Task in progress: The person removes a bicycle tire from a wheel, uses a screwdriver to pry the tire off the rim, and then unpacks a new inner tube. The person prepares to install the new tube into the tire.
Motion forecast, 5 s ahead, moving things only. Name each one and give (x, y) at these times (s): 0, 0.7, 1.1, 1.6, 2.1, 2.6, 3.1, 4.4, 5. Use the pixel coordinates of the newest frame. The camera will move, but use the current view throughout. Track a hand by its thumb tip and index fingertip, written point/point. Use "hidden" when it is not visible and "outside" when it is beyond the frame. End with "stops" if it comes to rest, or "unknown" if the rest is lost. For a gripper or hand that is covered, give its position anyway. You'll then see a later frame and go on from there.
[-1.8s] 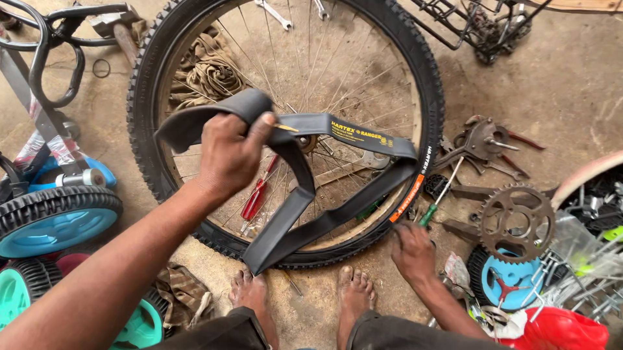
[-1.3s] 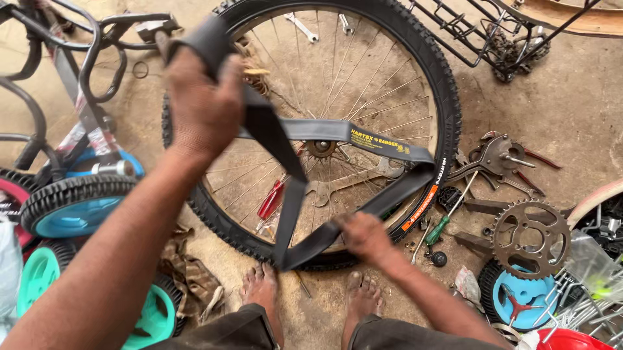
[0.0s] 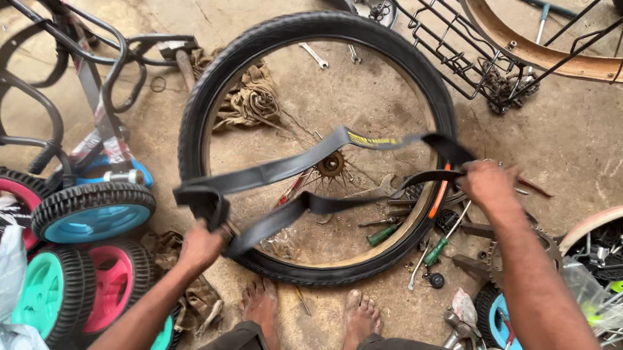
black inner tube with yellow lettering: (346, 137) (329, 144) (330, 144) (331, 148) (328, 148) (334, 137) (331, 141) (327, 154) (330, 151)
spoked bicycle wheel with black tire: (327, 157) (326, 161) (328, 162) (329, 164) (328, 165) (331, 155) (331, 159) (329, 171) (330, 167)
left hand: (228, 226)/(213, 232) (232, 236)/(241, 206) (211, 226)/(217, 217) (230, 277)/(248, 260) (243, 275)/(253, 261) (237, 268)/(264, 254) (242, 273)/(251, 264) (270, 294)/(270, 283) (277, 290)/(280, 274)
right hand: (457, 182)/(456, 167) (333, 251)/(312, 239) (320, 260)/(316, 250) (309, 274)/(303, 255) (298, 270)/(284, 249) (293, 270)/(280, 258) (296, 283)/(280, 276) (288, 280)/(292, 272) (282, 269)/(280, 263)

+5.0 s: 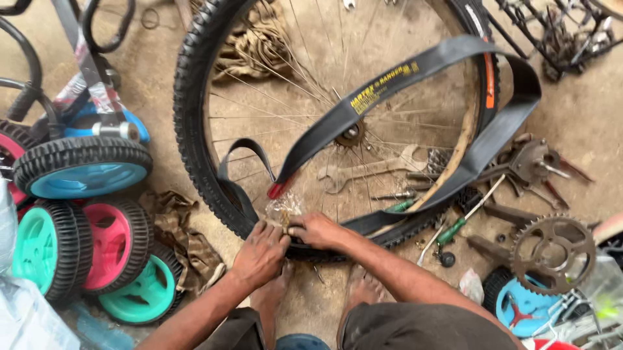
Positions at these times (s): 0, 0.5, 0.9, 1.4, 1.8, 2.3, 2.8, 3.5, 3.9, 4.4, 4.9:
black inner tube with yellow lettering: (349, 109) (346, 109) (341, 105) (345, 106) (344, 103) (337, 98) (333, 98) (347, 106) (351, 104) (342, 99) (365, 119)
spoked bicycle wheel with black tire: (348, 128) (345, 130) (342, 128) (341, 128) (339, 125) (334, 121) (333, 119) (345, 129) (349, 127) (341, 120) (351, 137)
left hand: (282, 254)/(286, 238) (284, 258)/(284, 248) (281, 255)/(282, 245) (256, 243)/(253, 230) (252, 238)/(253, 226) (252, 236)/(255, 227) (258, 238)/(265, 228) (266, 246)/(269, 236) (269, 246)/(273, 237) (267, 247)/(268, 225) (188, 194)/(218, 182)
right hand: (288, 233)/(286, 226) (284, 233)/(288, 224) (289, 230)/(294, 224) (322, 260)/(321, 250) (275, 257)/(272, 235) (277, 250)/(268, 233) (278, 244)/(275, 233) (283, 260)/(279, 241) (284, 255)/(282, 231) (290, 256)/(288, 230) (248, 250)/(255, 226)

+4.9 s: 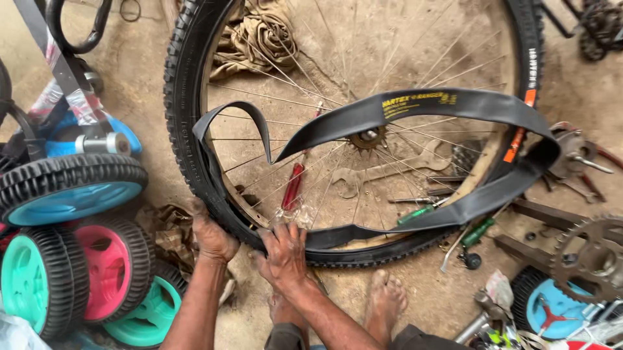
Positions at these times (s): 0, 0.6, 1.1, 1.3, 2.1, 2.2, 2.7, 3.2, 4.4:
black inner tube with yellow lettering: (380, 109) (382, 115) (372, 100) (373, 101) (370, 97) (365, 96) (355, 100) (354, 96) (352, 94)
spoked bicycle wheel with black tire: (364, 130) (366, 138) (358, 123) (361, 124) (365, 125) (364, 124) (355, 128) (354, 125) (353, 124)
small flat metal tire lever: hidden hidden hidden (462, 253) (368, 250) (335, 261) (311, 259) stops
left hand: (189, 202)/(220, 186) (194, 202)/(223, 191) (206, 191)/(214, 181) (233, 217)/(208, 204) (285, 259)/(282, 247) (287, 261)/(285, 248) (283, 262)/(281, 256) (290, 264)/(293, 246) (286, 259)/(284, 255)
right hand: (258, 257)/(263, 232) (252, 255)/(262, 233) (452, 229)/(459, 228) (453, 247)/(461, 248) (369, 271)/(364, 269) (339, 264)/(335, 268) (320, 270)/(322, 266) (315, 278)/(316, 263) (312, 279)/(317, 264)

